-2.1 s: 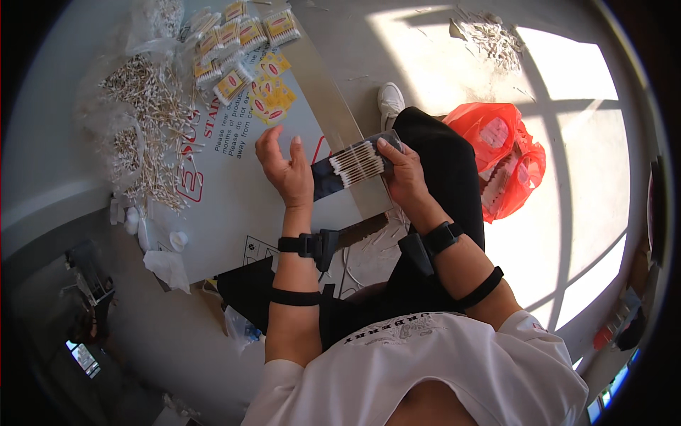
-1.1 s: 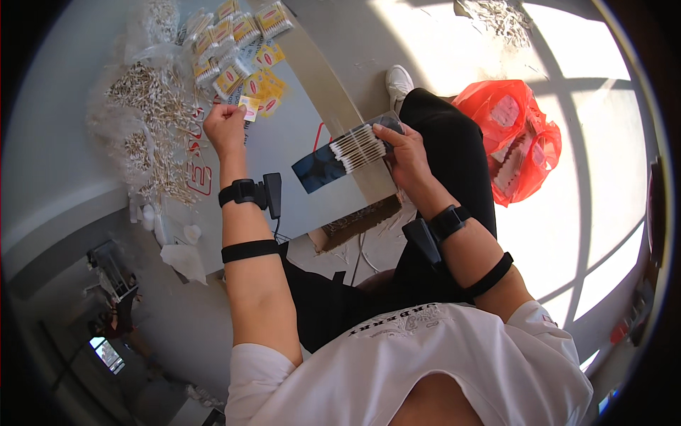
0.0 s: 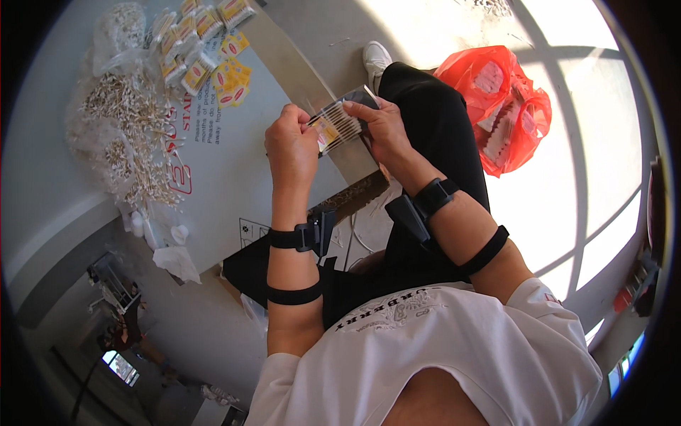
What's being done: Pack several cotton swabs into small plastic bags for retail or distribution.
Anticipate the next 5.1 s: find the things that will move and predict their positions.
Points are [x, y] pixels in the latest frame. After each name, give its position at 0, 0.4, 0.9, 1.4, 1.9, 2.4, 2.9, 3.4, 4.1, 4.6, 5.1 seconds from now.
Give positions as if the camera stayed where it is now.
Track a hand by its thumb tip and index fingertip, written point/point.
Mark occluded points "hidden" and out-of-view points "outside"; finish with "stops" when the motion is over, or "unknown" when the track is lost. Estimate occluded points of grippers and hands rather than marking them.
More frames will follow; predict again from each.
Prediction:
yellow paper label: [325, 132] [333, 125] [333, 123] [336, 121] [337, 122] [348, 117] [339, 120] stops
bunch of cotton swabs: hidden hidden hidden hidden hidden hidden hidden [185, 149] [212, 151] [219, 171] [232, 183]
left hand: [317, 123]/[311, 125] [321, 123]/[313, 123] [336, 142]/[288, 120] [349, 138]/[293, 120] [356, 143]/[298, 124] [360, 145]/[308, 115] [188, 162]/[167, 165] [205, 167]/[193, 171] [238, 166]/[232, 165] [205, 157]/[193, 146] [223, 140]/[217, 141]
right hand: [344, 105]/[347, 103] [344, 104]/[348, 104] [346, 98]/[347, 103] [349, 93]/[349, 103] [353, 98]/[351, 107] [364, 99]/[366, 99] [225, 141]/[232, 128] [213, 130]/[213, 126] [252, 134]/[252, 132] [255, 150]/[250, 145] [268, 167]/[261, 162]

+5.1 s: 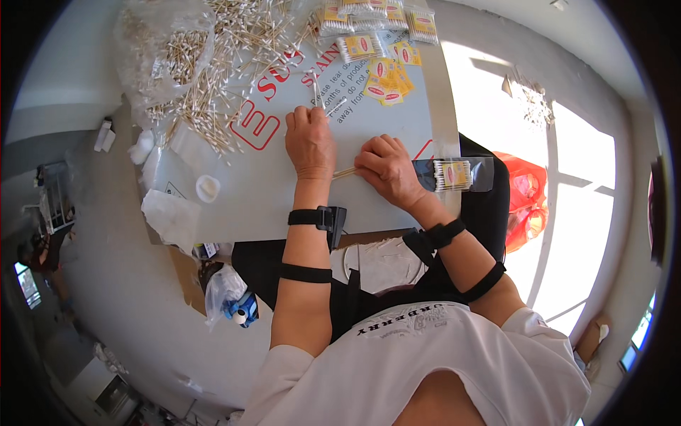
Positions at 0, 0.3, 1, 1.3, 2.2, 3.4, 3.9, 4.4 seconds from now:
bunch of cotton swabs: [346, 173] [354, 175] [354, 175] [354, 175] [354, 175] [354, 175] [357, 181] [359, 183]
left hand: [321, 120]/[318, 118] [296, 145]/[293, 136] [327, 163]/[328, 160] [344, 165]/[337, 144] [268, 86]/[257, 69] [314, 139]/[311, 129] [323, 167]/[326, 156] [340, 191]/[336, 170]
right hand: [361, 173]/[363, 166] [356, 154]/[363, 141] [360, 136]/[362, 136] [361, 140]/[363, 139] [343, 133]/[349, 128] [363, 143]/[366, 140] [393, 173]/[393, 170] [380, 181]/[381, 174]

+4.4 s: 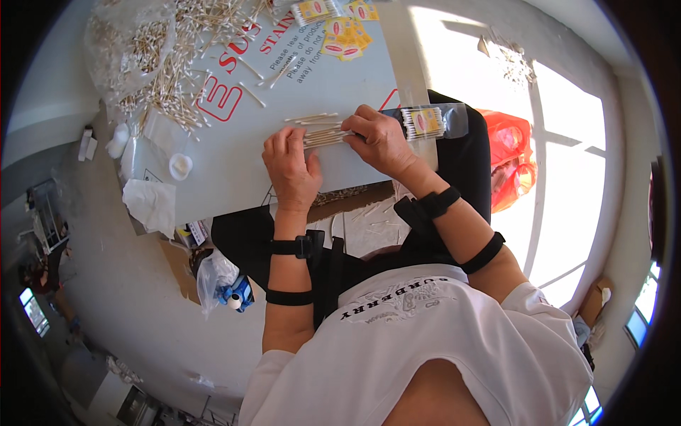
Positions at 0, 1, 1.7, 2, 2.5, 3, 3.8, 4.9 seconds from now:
left hand: [310, 152]/[303, 130] [334, 157]/[304, 123] unknown
right hand: [350, 137]/[350, 129] [343, 146]/[345, 137] [342, 132]/[343, 125] [339, 129]/[340, 125] [329, 112]/[329, 103] [308, 98]/[308, 97] [355, 120]/[353, 100] [344, 148]/[334, 119]

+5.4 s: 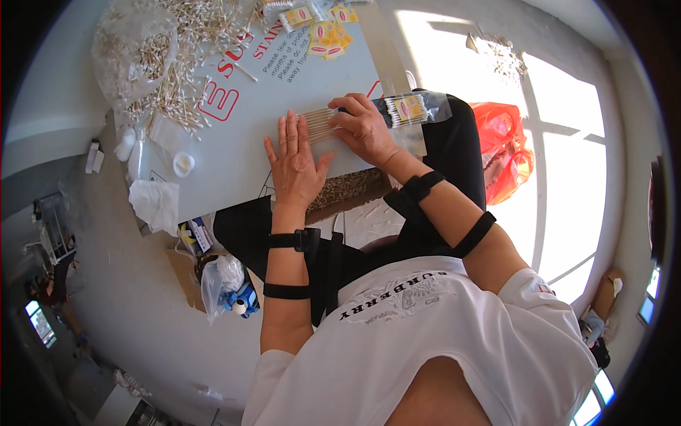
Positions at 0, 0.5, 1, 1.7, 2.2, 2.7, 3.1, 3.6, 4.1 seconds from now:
bunch of cotton swabs: [317, 125] [315, 123] [314, 123] [323, 128] [323, 126] [323, 126] [325, 126] [329, 123] [336, 122]
left hand: [330, 153]/[301, 117] [322, 151]/[288, 119] [302, 140]/[301, 131] [338, 148]/[308, 113] [339, 147]/[307, 112] unknown
right hand: [337, 133]/[330, 120] [336, 127]/[336, 122] [334, 126]/[334, 121] [338, 134]/[328, 115] [344, 139]/[345, 132] [344, 139]/[346, 133] [349, 129]/[352, 104] [345, 112]/[343, 90] [356, 138]/[355, 128]

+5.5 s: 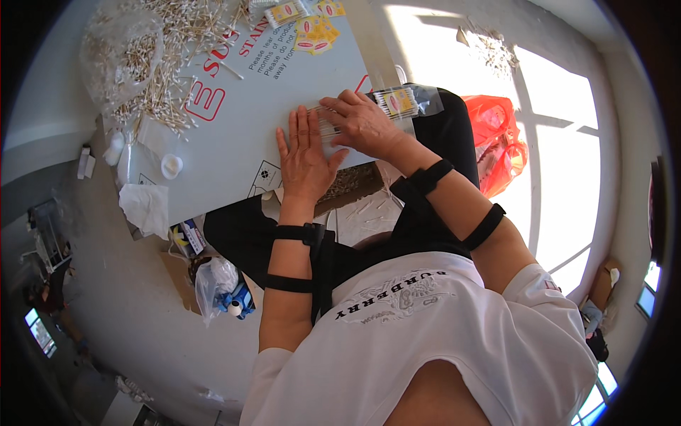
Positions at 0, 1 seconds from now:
right hand: [339, 137]/[323, 108] [348, 128]/[347, 119]

